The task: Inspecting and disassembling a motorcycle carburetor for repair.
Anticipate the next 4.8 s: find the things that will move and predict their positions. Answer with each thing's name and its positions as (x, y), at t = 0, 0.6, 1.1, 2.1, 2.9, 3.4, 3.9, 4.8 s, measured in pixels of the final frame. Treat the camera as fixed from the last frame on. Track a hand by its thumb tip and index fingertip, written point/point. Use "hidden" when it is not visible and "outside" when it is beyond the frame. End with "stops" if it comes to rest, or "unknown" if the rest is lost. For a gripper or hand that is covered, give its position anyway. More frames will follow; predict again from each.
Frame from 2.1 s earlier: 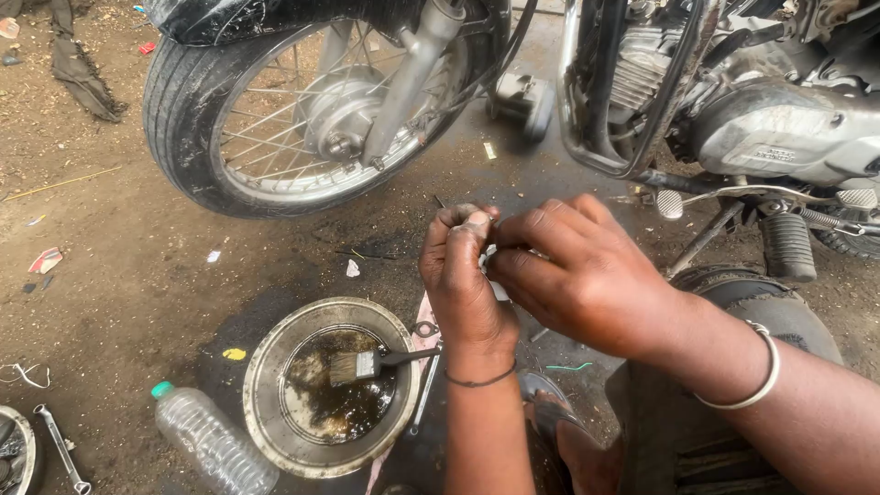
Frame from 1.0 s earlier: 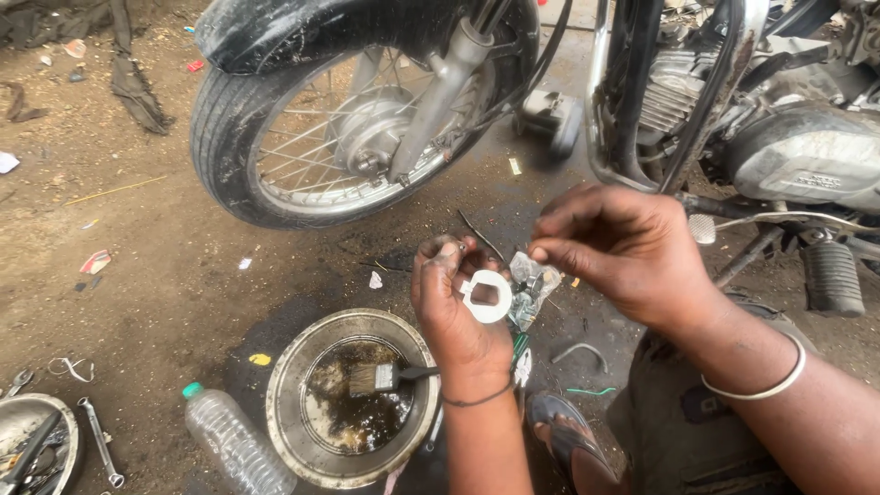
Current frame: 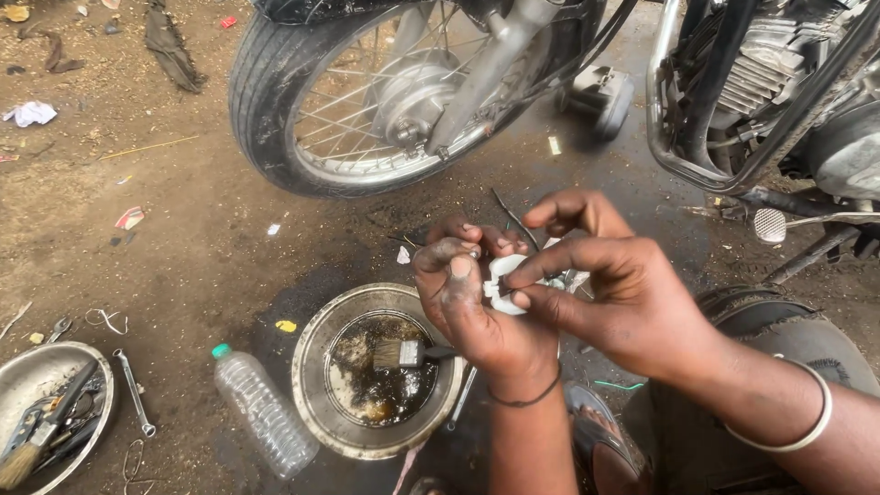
white plastic carburetor float: (507, 285) (499, 265) (501, 269) (515, 273) (523, 280) (532, 299) (537, 327) (539, 319)
left hand: (457, 266)/(463, 252) (468, 271)/(464, 259) (472, 273)/(461, 256) (479, 270)/(472, 257) (479, 276)/(470, 262) (486, 293)/(477, 276) (443, 300)/(470, 284) (469, 257)/(504, 252)
right hand: (524, 306)/(518, 286) (516, 290)/(506, 297) (543, 298)/(509, 288) (547, 321)/(517, 300) (546, 322)/(518, 298) (557, 347)/(523, 326) (667, 329)/(661, 293) (585, 249)/(580, 231)

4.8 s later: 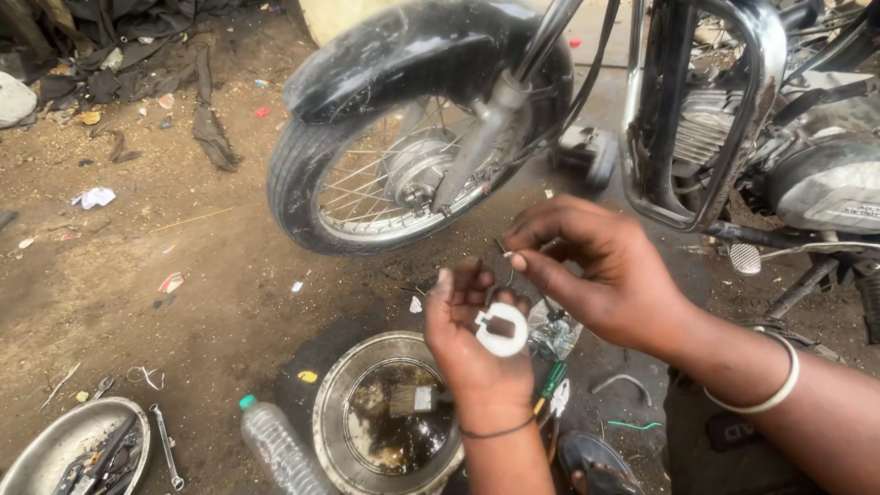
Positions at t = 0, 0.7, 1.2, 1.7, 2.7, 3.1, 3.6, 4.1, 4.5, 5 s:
white plastic carburetor float: (502, 329) (542, 288) (569, 266) (567, 243) (531, 258) (527, 262) (533, 260) (547, 260) (549, 304) (538, 318)
left hand: (440, 278)/(470, 273) (513, 291)/(531, 287) (557, 293)/(558, 238) (557, 280)/(558, 235) (521, 285)/(517, 245) (512, 291)/(497, 240) (523, 287)/(519, 239) (543, 283)/(508, 238) (567, 336)/(502, 242) (550, 345)/(458, 245)
right hand: (523, 264)/(518, 250) (609, 291)/(600, 276) (595, 285)/(586, 271) (583, 269)/(575, 262) (564, 282)/(552, 262) (554, 286)/(551, 267) (561, 287)/(555, 268) (592, 260)/(580, 237) (579, 344)/(542, 264) (560, 345)/(529, 287)

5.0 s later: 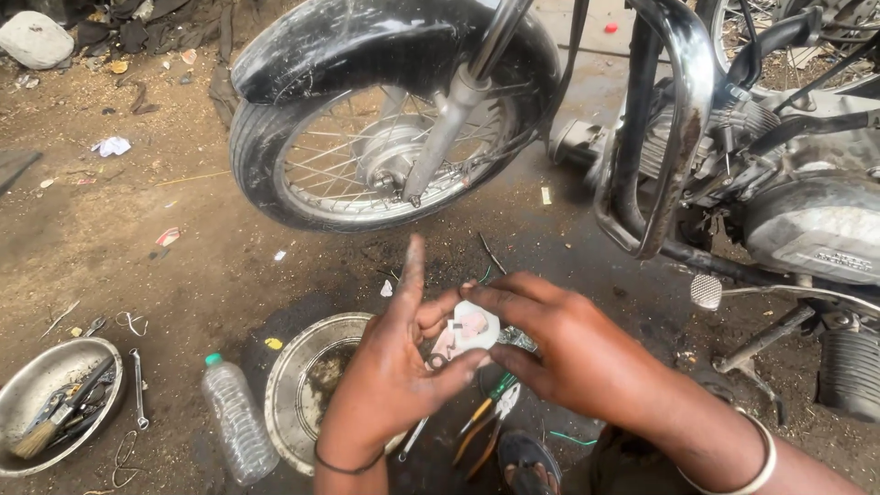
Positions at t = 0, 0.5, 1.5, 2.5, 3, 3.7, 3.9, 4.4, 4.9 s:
white plastic carburetor float: (473, 327) (457, 319) (457, 231) (520, 276) (536, 280) (514, 296) (530, 296) (500, 350) (423, 277)
grey metal carburetor body: (516, 338) (516, 338) (516, 338) (501, 303) (516, 304) (479, 309) (447, 314) (332, 331) (369, 304)
left hand: (480, 358)/(405, 241) (360, 293)/(385, 305) (439, 360)/(440, 342) (514, 328)/(492, 300) (524, 323)/(505, 313) (480, 318)/(490, 309) (475, 337)/(446, 308) (332, 351)/(324, 263) (392, 304)/(377, 262)
right hand: (491, 359)/(468, 294) (465, 357)/(463, 296) (455, 267)/(467, 214) (516, 312)/(527, 253) (535, 313)/(544, 259) (508, 332)/(519, 280) (524, 331)/(537, 280) (501, 396)/(509, 319) (427, 314)/(431, 246)

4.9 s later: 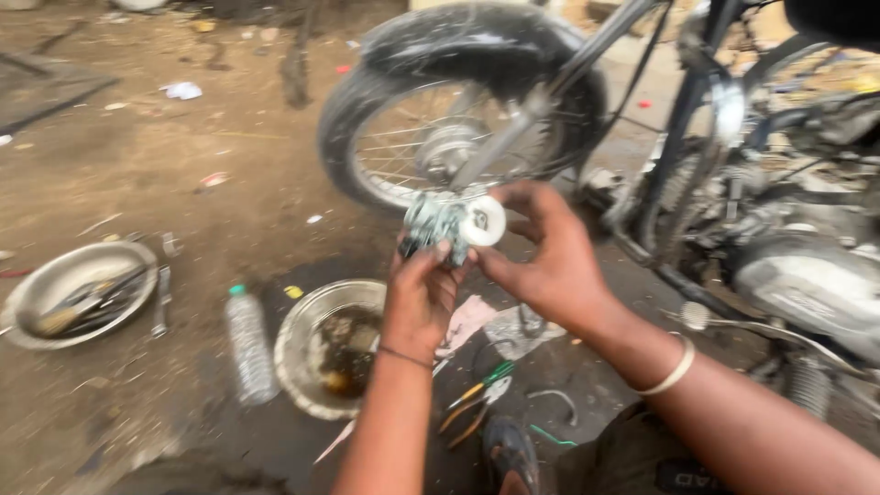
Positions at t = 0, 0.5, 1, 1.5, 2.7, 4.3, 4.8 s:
white plastic carburetor float: (481, 220) (458, 216) (453, 222) (452, 221) (456, 248) (339, 226) (298, 314)
grey metal carburetor body: (436, 227) (388, 187) (400, 214) (406, 220) (399, 186) (320, 217) (279, 290)
left hand: (442, 244)/(433, 209) (439, 242)/(436, 214) (439, 248)/(428, 228) (442, 248)/(430, 225) (438, 249)/(443, 236) (298, 209)/(334, 203) (257, 290)/(292, 259)
right hand: (477, 253)/(495, 196) (465, 245)/(457, 195) (461, 248)/(448, 203) (459, 244)/(448, 204) (456, 262)/(450, 221) (495, 344)/(491, 343) (473, 348)/(473, 346)

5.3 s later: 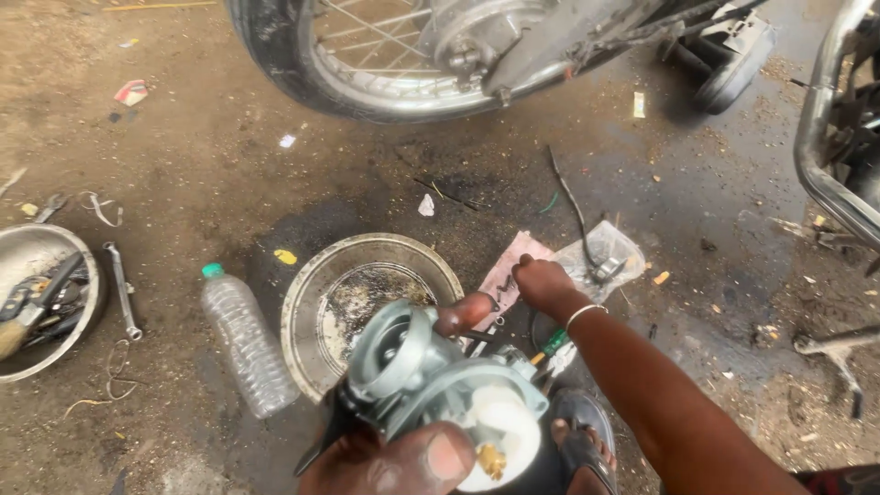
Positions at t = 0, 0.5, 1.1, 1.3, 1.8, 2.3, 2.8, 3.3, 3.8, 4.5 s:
white plastic carburetor float: (457, 450) (505, 401) (573, 480) outside outside outside outside hidden hidden (612, 493)
grey metal carburetor body: (414, 409) (463, 364) (526, 433) (557, 461) (581, 474) (599, 493) outside outside (572, 487) (539, 430)
right hand: (527, 282)/(522, 277) (520, 267)/(523, 253) (664, 343)/(635, 303) (732, 455)/(695, 433) outside outside outside outside outside outside/(648, 482)

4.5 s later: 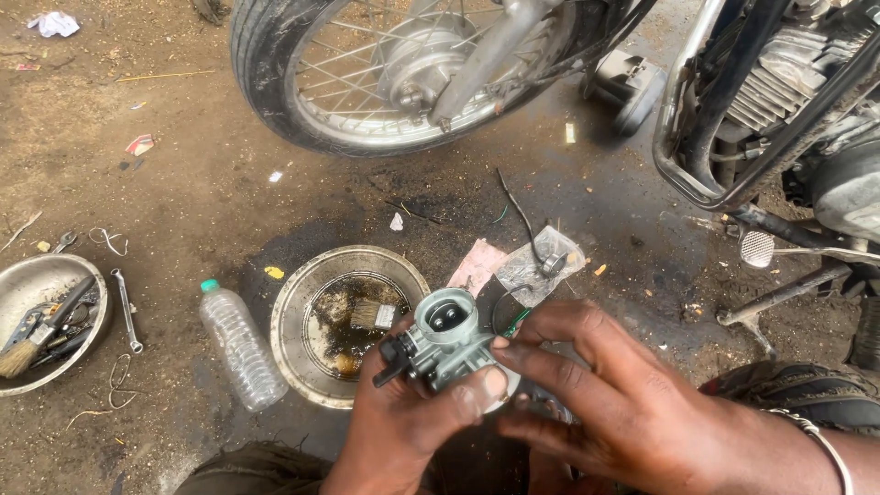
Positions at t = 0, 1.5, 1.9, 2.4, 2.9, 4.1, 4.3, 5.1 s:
white plastic carburetor float: (503, 385) (504, 373) (494, 384) (480, 398) (490, 411) (477, 397) (478, 404) (483, 404)
grey metal carburetor body: (448, 344) (451, 348) (456, 331) (452, 347) (474, 364) (462, 351) (465, 358) (474, 360)
thin metal float pin: hidden hidden hidden hidden (508, 384) (494, 370) (495, 381) (494, 380)
left hand: (483, 387)/(479, 339) (487, 397)/(483, 336) (466, 377)/(450, 301) (443, 382)/(442, 308) (454, 338)/(489, 352) (449, 327)/(465, 327) (452, 340)/(467, 342) (454, 327)/(473, 355)
right hand: (515, 430)/(508, 351) (482, 442)/(519, 328) (499, 363)/(510, 304) (508, 403)/(513, 342) (523, 378)/(511, 363) (506, 376)/(508, 364) (504, 391)/(514, 376) (510, 385)/(509, 366)

